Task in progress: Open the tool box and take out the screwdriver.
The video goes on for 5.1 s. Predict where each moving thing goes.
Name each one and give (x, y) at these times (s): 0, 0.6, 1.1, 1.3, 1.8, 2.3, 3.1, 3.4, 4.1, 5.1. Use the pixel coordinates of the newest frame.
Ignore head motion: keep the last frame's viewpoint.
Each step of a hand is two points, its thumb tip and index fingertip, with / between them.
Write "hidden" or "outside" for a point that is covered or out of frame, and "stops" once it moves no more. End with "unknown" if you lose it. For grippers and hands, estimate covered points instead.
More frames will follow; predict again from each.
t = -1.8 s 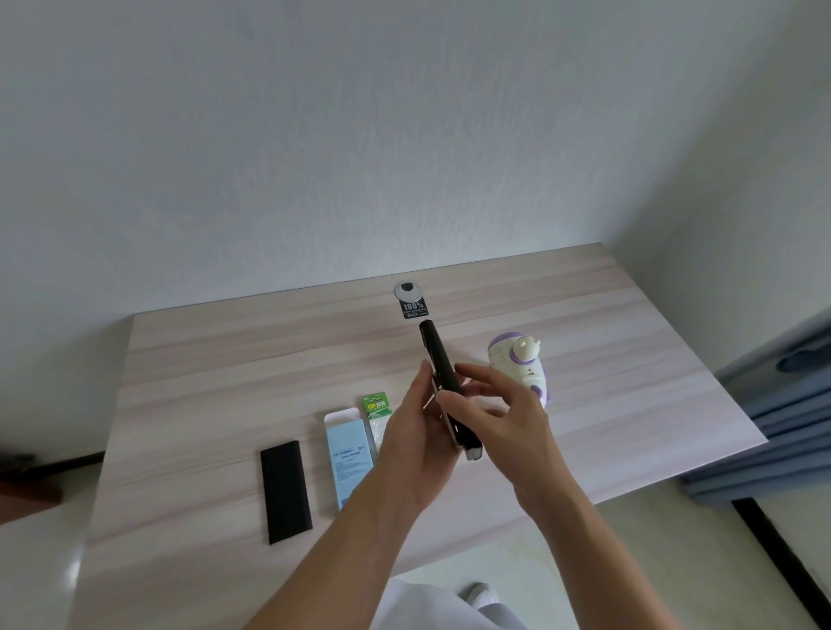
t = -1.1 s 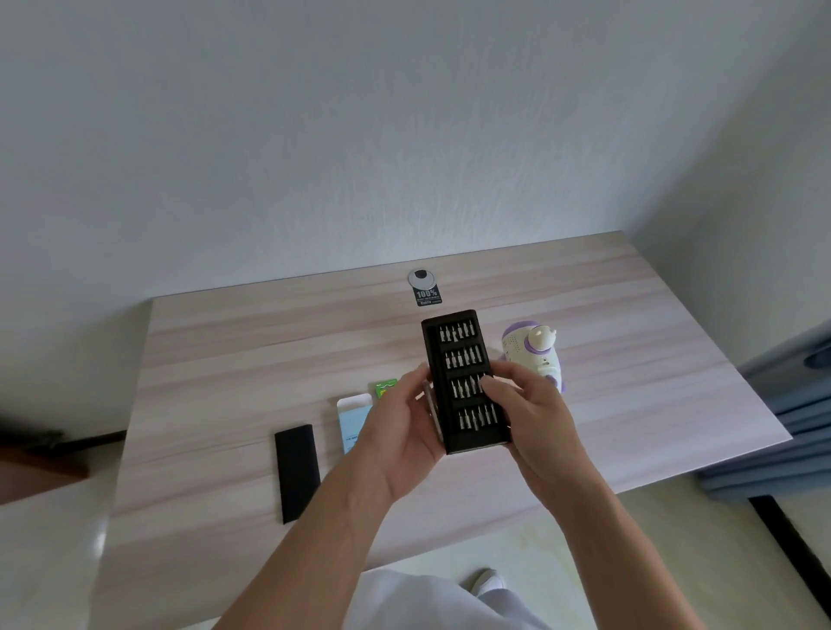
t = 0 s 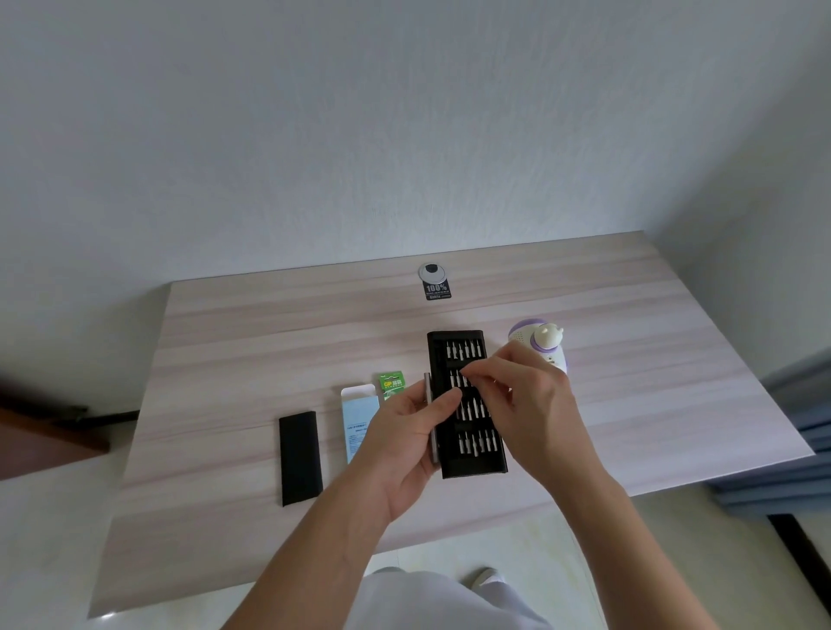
black screwdriver bit tray: (466, 404) (468, 403) (467, 404) (465, 408) (468, 402) (466, 404) (452, 400) (416, 400) (299, 441) (298, 455)
silver screwdriver: (430, 413) (433, 401) (437, 393) (436, 395) (435, 391) (435, 391) (418, 406) (384, 418) (267, 455) (270, 462)
small metal screwdriver bit: hidden hidden hidden hidden hidden hidden (447, 376) (426, 349) hidden hidden
left hand: (458, 397)/(468, 384) (461, 397)/(470, 386) (463, 398)/(473, 384) (463, 401)/(472, 390) (463, 394)/(472, 383) (465, 395)/(474, 386) (442, 388)/(457, 382) (399, 394)/(416, 383) (280, 443)/(293, 435) (282, 460)/(271, 484)
right hand: (479, 373)/(467, 372) (476, 382)/(470, 384) (473, 382)/(481, 394) (470, 381)/(475, 393) (471, 382)/(466, 385) (472, 379)/(478, 386) (453, 367)/(459, 373) (430, 353)/(431, 361) (320, 424)/(318, 427) (313, 439)/(312, 439)

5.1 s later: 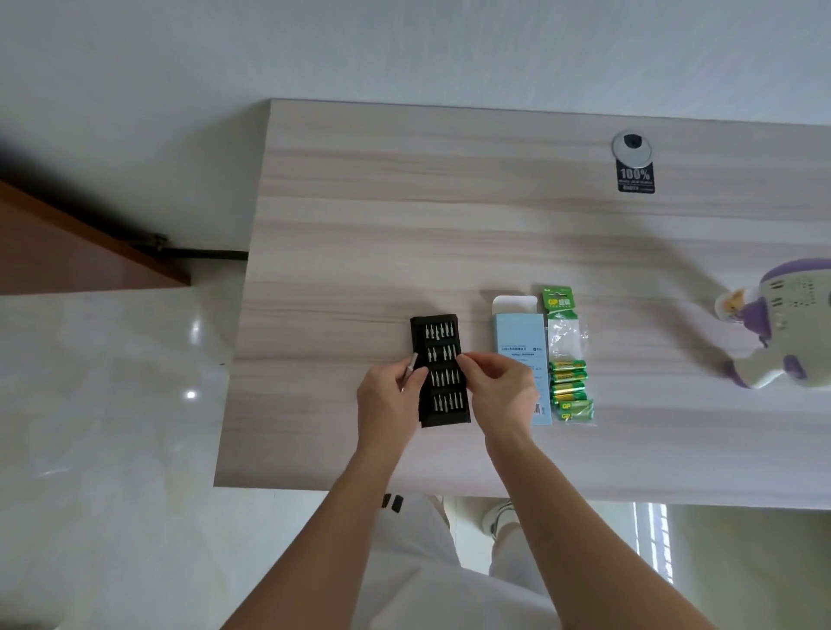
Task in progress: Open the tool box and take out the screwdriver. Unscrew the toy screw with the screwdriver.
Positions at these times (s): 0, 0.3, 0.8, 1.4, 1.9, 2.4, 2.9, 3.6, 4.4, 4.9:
silver screwdriver: (408, 372) (414, 348) (803, 348) outside outside outside outside outside outside outside
white and purple toy airplane: (792, 325) (792, 325) (792, 325) (792, 325) (792, 325) (792, 325) (792, 325) (792, 325) (792, 325) (821, 322)
left hand: (420, 370)/(410, 399) (430, 341)/(422, 377) (801, 363)/(817, 362) outside outside outside outside outside outside/(820, 333) outside/(821, 276)
right hand: (464, 357)/(462, 357) (488, 353)/(483, 357) outside outside outside outside outside outside outside outside

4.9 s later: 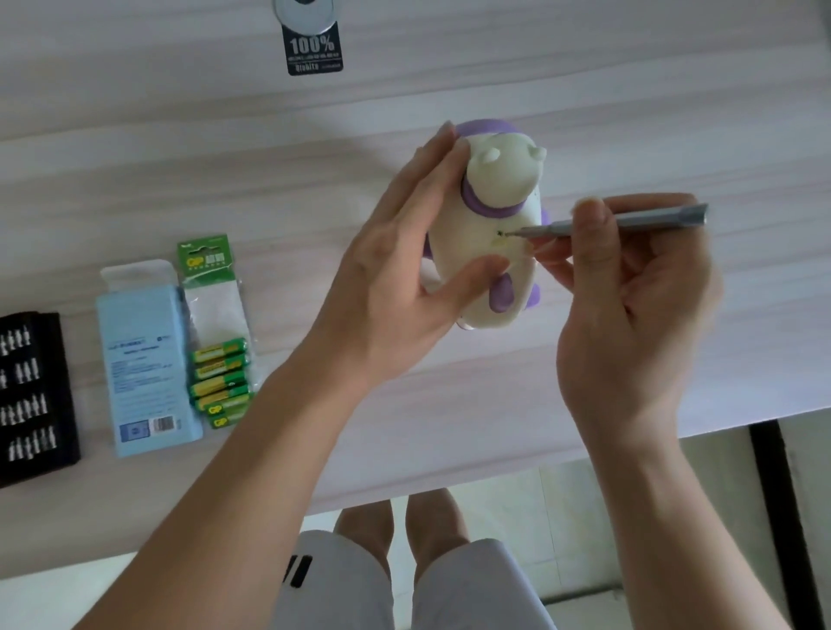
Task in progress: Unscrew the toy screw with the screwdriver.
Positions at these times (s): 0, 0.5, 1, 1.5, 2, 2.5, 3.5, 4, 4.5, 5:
silver screwdriver: (617, 222) (607, 225) (570, 188) (588, 187) (574, 203) (579, 211) (581, 211) (569, 209) (585, 212) (565, 206)
small metal screwdriver bit: (509, 234) (505, 231) (507, 228) (523, 226) (502, 220) stops
white and purple toy airplane: (487, 223) (485, 225) (491, 225) (504, 224) (488, 219) (487, 219) (488, 218) (485, 220) stops
left hand: (497, 255)/(452, 150) (498, 254)/(455, 151) (496, 257)/(462, 142) (506, 261)/(476, 149) stops
right hand: (607, 201)/(588, 221) (595, 201)/(584, 218) (539, 185)/(552, 207) (548, 209)/(555, 221) (528, 167)/(606, 230) (529, 172)/(579, 229) (531, 174)/(570, 242) (523, 174)/(557, 229) (545, 168)/(573, 236) (535, 176)/(558, 213)

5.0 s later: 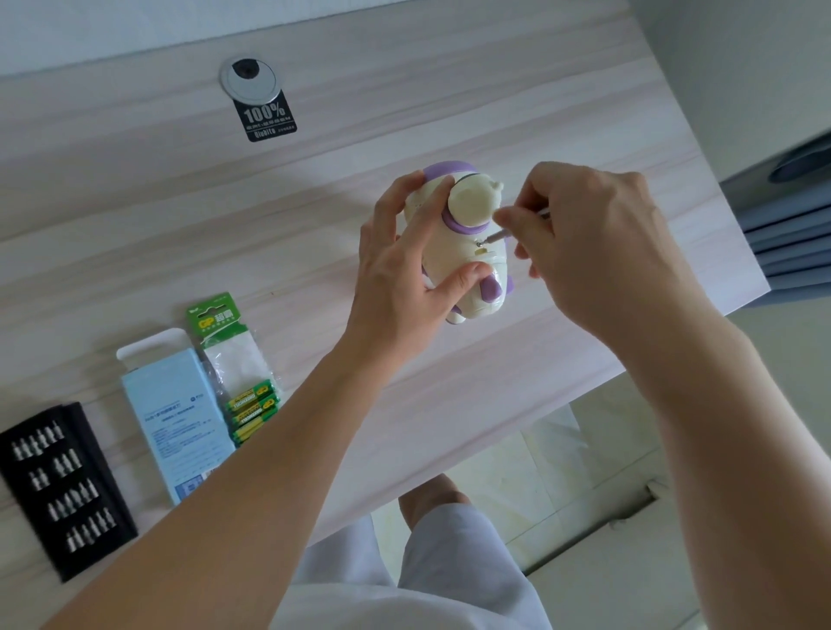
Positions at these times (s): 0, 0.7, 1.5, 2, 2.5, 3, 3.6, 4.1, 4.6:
silver screwdriver: (526, 222) (527, 220) (521, 225) (523, 223) (526, 229) (522, 225) (528, 225) (537, 252) (572, 254)
small metal screwdriver bit: (482, 242) (482, 242) (481, 244) (479, 244) (478, 244) (476, 242) (478, 243) (485, 244) (525, 227)
white and purple toy airplane: (461, 242) (459, 242) (459, 242) (459, 241) (458, 240) (458, 241) (457, 240) (463, 239) (477, 233)
left hand: (485, 267)/(448, 189) (482, 264)/(450, 188) (483, 268)/(449, 187) (482, 267)/(444, 189) (483, 268)/(446, 189) (482, 268)/(447, 188) (482, 267)/(445, 188) (490, 271)/(426, 177) (470, 264)/(454, 265)
right hand: (503, 206)/(522, 227) (510, 215)/(513, 212) (512, 225)/(507, 220) (503, 223)/(509, 219) (498, 218)/(519, 225) (496, 220)/(509, 218) (506, 227)/(512, 234) (519, 244)/(517, 255) (559, 247)/(554, 256)

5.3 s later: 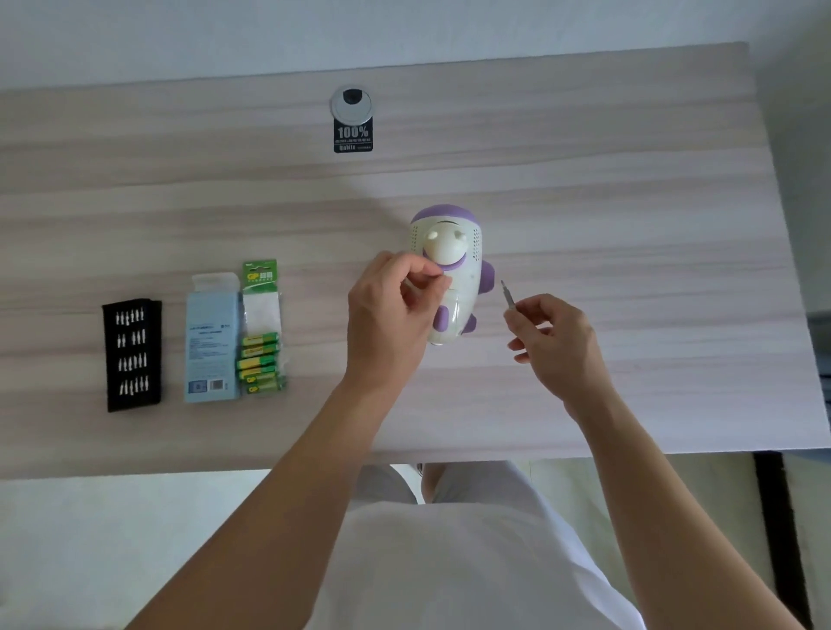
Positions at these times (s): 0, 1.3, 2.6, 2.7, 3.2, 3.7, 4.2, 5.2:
silver screwdriver: (514, 308) (511, 305) (509, 305) (511, 304) (513, 306) (515, 310) (523, 259) (514, 266)
small metal screwdriver bit: (503, 284) (500, 285) (498, 286) (500, 285) (501, 287) (503, 290) (527, 236) (517, 244)
left hand: (436, 281)/(432, 280) (431, 275)/(425, 278) (433, 274)/(429, 278) (432, 273)/(429, 275) (426, 280)/(426, 276) (429, 269)/(427, 271) (430, 264)/(430, 264) (429, 254)/(429, 255)
right hand: (513, 311)/(513, 316) (512, 312)/(507, 318) (508, 313)/(504, 319) (509, 312)/(506, 319) (511, 316)/(506, 320) (512, 318)/(508, 323) (492, 249)/(489, 267) (489, 260)/(469, 262)

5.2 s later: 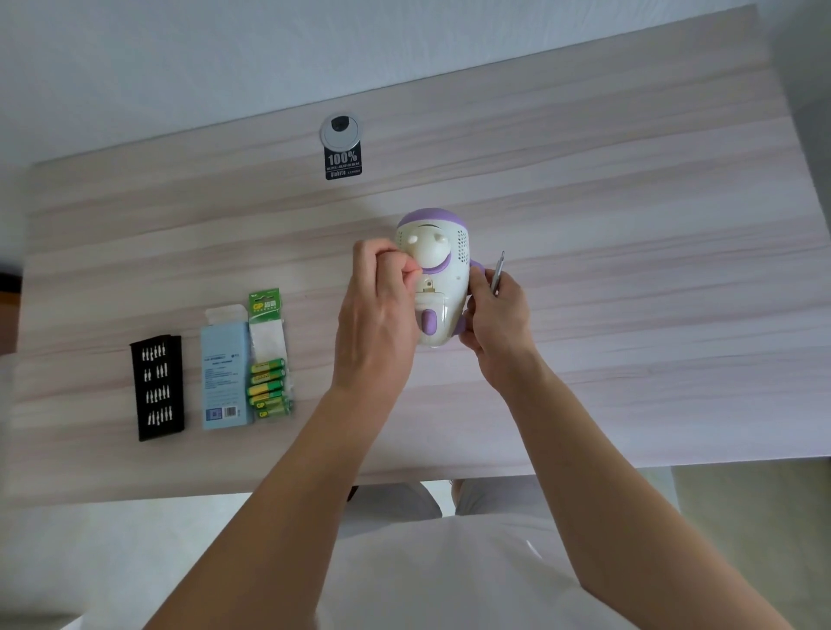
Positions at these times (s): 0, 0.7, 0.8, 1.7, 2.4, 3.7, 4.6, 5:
silver screwdriver: (496, 279) (519, 306) (524, 324) (490, 344) (488, 334) (488, 365) stops
small metal screwdriver bit: (503, 255) (525, 286) (529, 305) (488, 323) (487, 316) hidden hidden hidden
tiny dark screw: hidden hidden hidden hidden (363, 351) (328, 364) hidden hidden
left hand: (404, 276)/(404, 278) (335, 331)/(336, 330) (339, 337)/(337, 337) (368, 360)/(356, 351) (369, 350)/(353, 342) (271, 371)/(257, 340) (416, 332)/(412, 264) (417, 332)/(401, 263)
right hand: (475, 274)/(456, 277) (496, 307)/(487, 314) (503, 325)/(493, 333) (486, 355)/(495, 352) (486, 340)/(497, 344) (413, 309)/(415, 292) (420, 291)/(416, 283) (428, 288)/(426, 286)

